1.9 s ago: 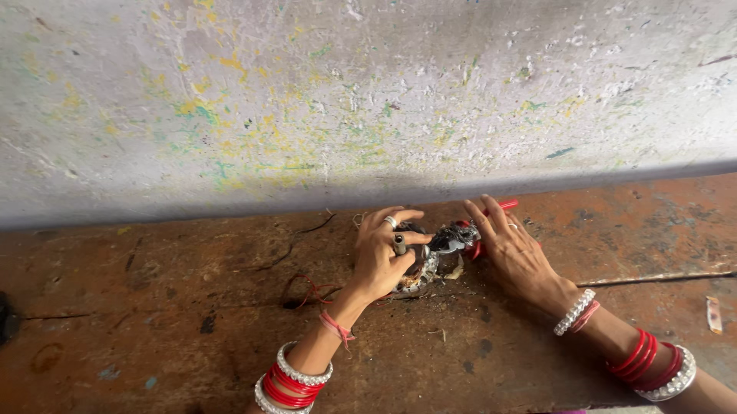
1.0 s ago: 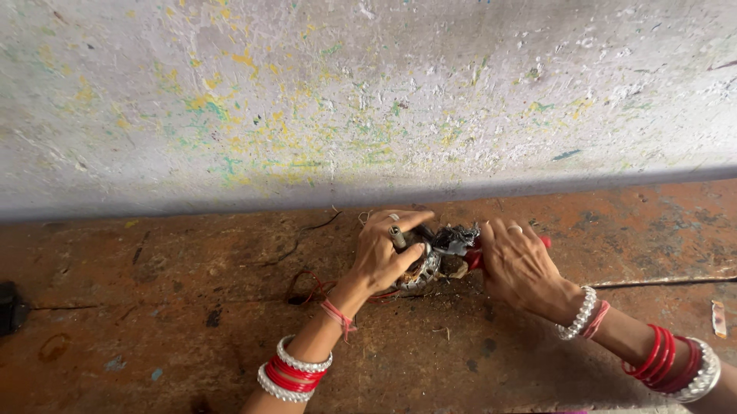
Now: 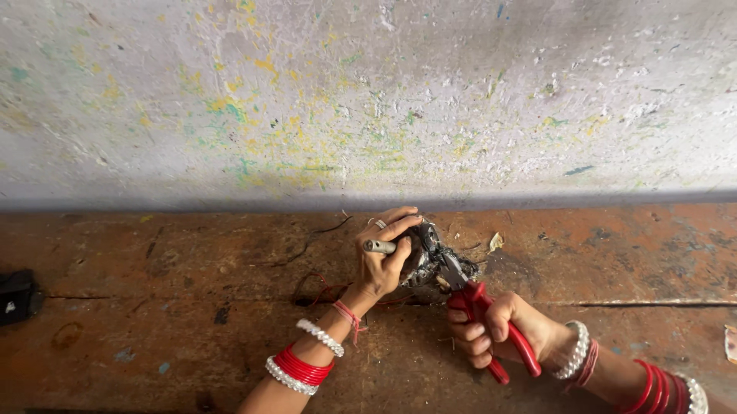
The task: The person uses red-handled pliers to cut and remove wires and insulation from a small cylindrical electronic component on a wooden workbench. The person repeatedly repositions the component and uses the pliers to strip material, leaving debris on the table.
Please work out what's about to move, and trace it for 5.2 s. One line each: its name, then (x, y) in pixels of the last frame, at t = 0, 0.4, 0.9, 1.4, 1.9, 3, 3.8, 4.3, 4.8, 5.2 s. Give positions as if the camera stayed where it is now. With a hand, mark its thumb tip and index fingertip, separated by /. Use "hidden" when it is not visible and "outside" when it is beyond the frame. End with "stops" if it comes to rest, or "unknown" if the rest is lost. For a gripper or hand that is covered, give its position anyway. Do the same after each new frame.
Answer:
round motor stator with metal shaft: (412, 253) (405, 249) (394, 247) (398, 249) (401, 251) (414, 256) (413, 255) (412, 254) (407, 257) (405, 262)
red-handled pliers: (477, 310) (461, 289) (496, 238) (502, 264) (519, 268) (519, 268) (511, 266) (516, 261) (490, 249) (470, 241)
clump of dark winding wire: (456, 266) (450, 252) (430, 234) (435, 239) (442, 244) (439, 251) (458, 225) (459, 233) (456, 242) (454, 255)
left hand: (404, 236)/(416, 221) (393, 229)/(401, 217) (385, 217)/(388, 215) (388, 220)/(394, 220) (397, 223)/(399, 222) (413, 234)/(410, 225) (418, 238)/(406, 223) (410, 235)/(412, 226) (402, 239)/(410, 229) (403, 246)/(416, 237)
right hand: (503, 335)/(472, 321) (486, 310)/(429, 297) (476, 244)/(479, 236) (506, 293)/(502, 254) (428, 264)/(424, 227) (458, 256)/(461, 241) (534, 295)/(521, 246) (538, 270)/(540, 254) (521, 268)/(485, 222) (495, 253)/(463, 212)

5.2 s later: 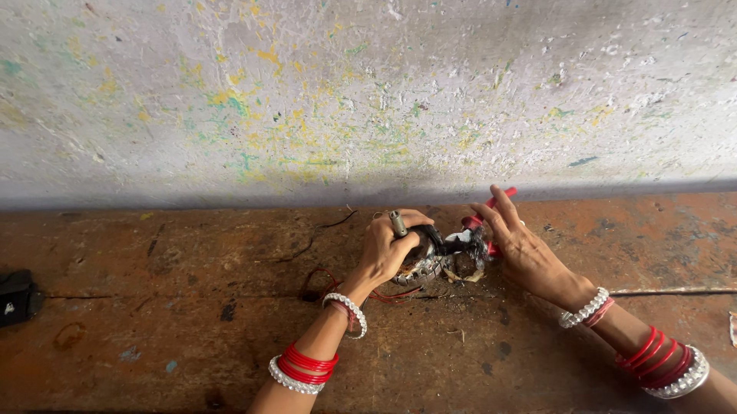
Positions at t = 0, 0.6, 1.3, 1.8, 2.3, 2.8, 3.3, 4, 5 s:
red-handled pliers: (483, 231) (472, 239) (470, 270) (475, 277) (482, 282) (477, 256) (480, 250) (475, 265) (477, 261)
clump of dark winding wire: (465, 245) (471, 279) (440, 274) (436, 255) (437, 259) (429, 244) stops
left hand: (414, 236)/(426, 227) (422, 250)/(435, 239) (414, 233)/(415, 237) (423, 240)/(417, 245) (440, 245)/(435, 243) (412, 235)/(417, 232) (409, 235)/(411, 224) (413, 240)/(413, 229) (416, 239)/(423, 219)
right hand: (507, 243)/(475, 202) (484, 245)/(460, 211) (501, 276)/(479, 266) (511, 302)/(485, 292) (509, 304)/(490, 295) (491, 266)/(473, 229) (484, 251)/(480, 216) (509, 268)/(486, 275) (479, 264)/(478, 247)

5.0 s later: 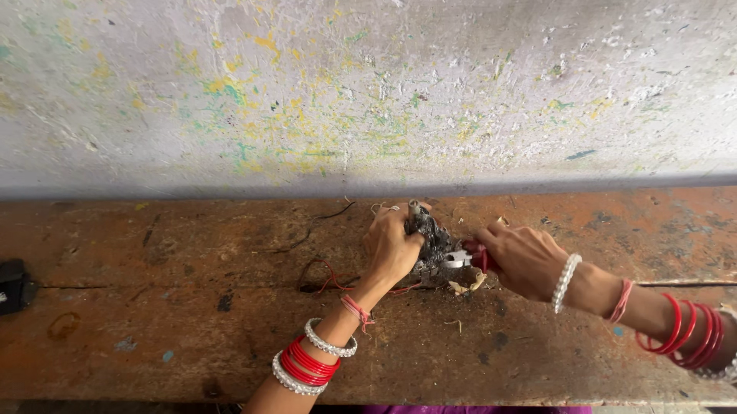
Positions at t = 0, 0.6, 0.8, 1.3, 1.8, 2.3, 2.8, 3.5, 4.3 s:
red-handled pliers: (478, 255) (487, 244) (486, 247) (485, 257) (485, 256) (484, 238) (479, 229) (486, 244) (548, 263)
clump of dark winding wire: (433, 237) (433, 235) (432, 234) (436, 235) (439, 235) (446, 222) (434, 210) (432, 201) (491, 254)
left hand: (417, 233)/(424, 213) (413, 240)/(415, 216) (414, 236)/(415, 216) (421, 234)/(424, 225) (416, 226)/(420, 221) (417, 225)/(407, 208) (412, 221)/(406, 213) (415, 222)/(414, 212) (422, 227)/(416, 208)
right hand: (480, 259)/(479, 242) (500, 253)/(488, 211) (496, 249)/(496, 233) (512, 265)/(500, 263) (501, 283)/(480, 278) (485, 243)/(491, 225) (481, 235)/(488, 206) (511, 267)/(485, 246) (537, 281)/(523, 227)

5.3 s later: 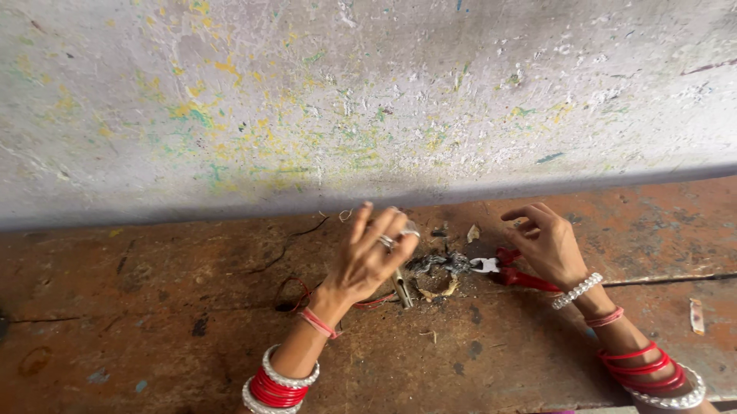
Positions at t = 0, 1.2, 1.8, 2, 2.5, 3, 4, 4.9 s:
round motor stator with metal shaft: (394, 262) (384, 251) (398, 252) (399, 254) (394, 252) (393, 253) (395, 252) (390, 249)
red-handled pliers: (515, 269) (515, 269) (515, 269) (515, 269) (515, 269) (515, 269) (506, 265) (507, 254)
clump of dark winding wire: (440, 263) (476, 223) (567, 194) hidden hidden hidden hidden hidden
left hand: (406, 237)/(415, 231) (385, 247)/(363, 215) (404, 238)/(392, 227) (404, 240)/(394, 230) (387, 244)/(382, 227) (394, 233)/(393, 238) (399, 244)/(385, 245) (395, 241)/(384, 240)
right hand: (509, 230)/(508, 218) (474, 249)/(471, 229) (564, 219)/(549, 207) (664, 255)/(671, 244) (637, 293)/(650, 265) unknown

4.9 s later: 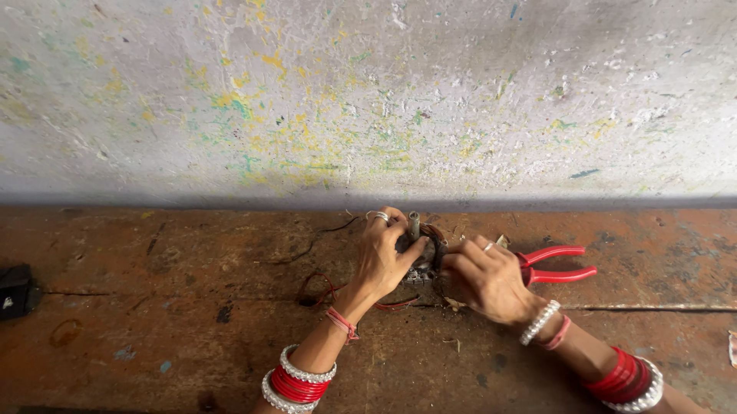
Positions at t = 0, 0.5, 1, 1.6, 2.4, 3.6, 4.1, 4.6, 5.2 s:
round motor stator with metal shaft: (418, 251) (422, 250) (425, 256) (429, 260) (429, 264) (430, 262) (432, 260) (433, 250) (434, 244)
left hand: (424, 243)/(413, 241) (422, 232)/(409, 239) (428, 243)/(416, 245) (435, 248)/(427, 246) (438, 253)/(430, 245) (446, 254)/(430, 217) (425, 304)/(428, 210) (425, 267)/(420, 235) (422, 237)/(416, 248)
right hand: (447, 268)/(447, 259) (466, 299)/(445, 278) (479, 242)/(470, 235) (471, 271)/(443, 259) (457, 277)/(452, 274) (467, 265)/(464, 249) (498, 238)/(490, 221) (481, 244)/(477, 232) (471, 250)/(473, 203)

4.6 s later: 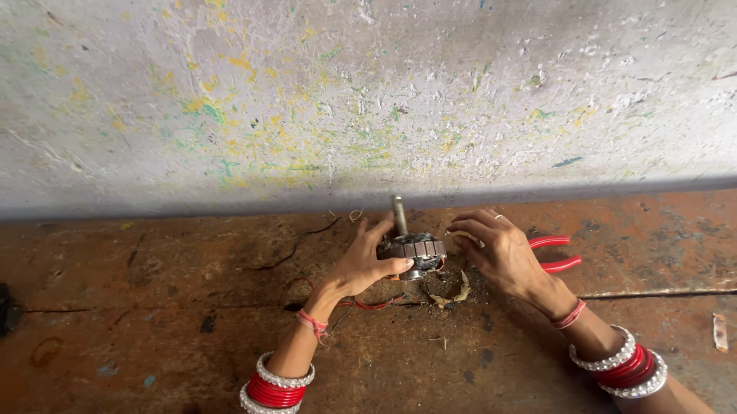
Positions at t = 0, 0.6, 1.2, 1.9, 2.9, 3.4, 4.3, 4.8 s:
red-handled pliers: (537, 255) (537, 255) (537, 255) (537, 255) (537, 255) (508, 262) (483, 240) (478, 232)
left hand: (404, 269)/(400, 236) (400, 238)/(397, 249) (407, 237)/(418, 222) (418, 248)/(418, 226) (414, 249)/(415, 229) (398, 232)/(408, 227) (422, 261)/(417, 235) (420, 256)/(415, 234)
right hand: (459, 241)/(455, 229) (449, 248)/(449, 201) (430, 261)/(431, 226) (428, 258)/(433, 221) (497, 264)/(487, 216) (523, 279)/(502, 242) (484, 246)/(485, 229) (492, 241)/(489, 201)

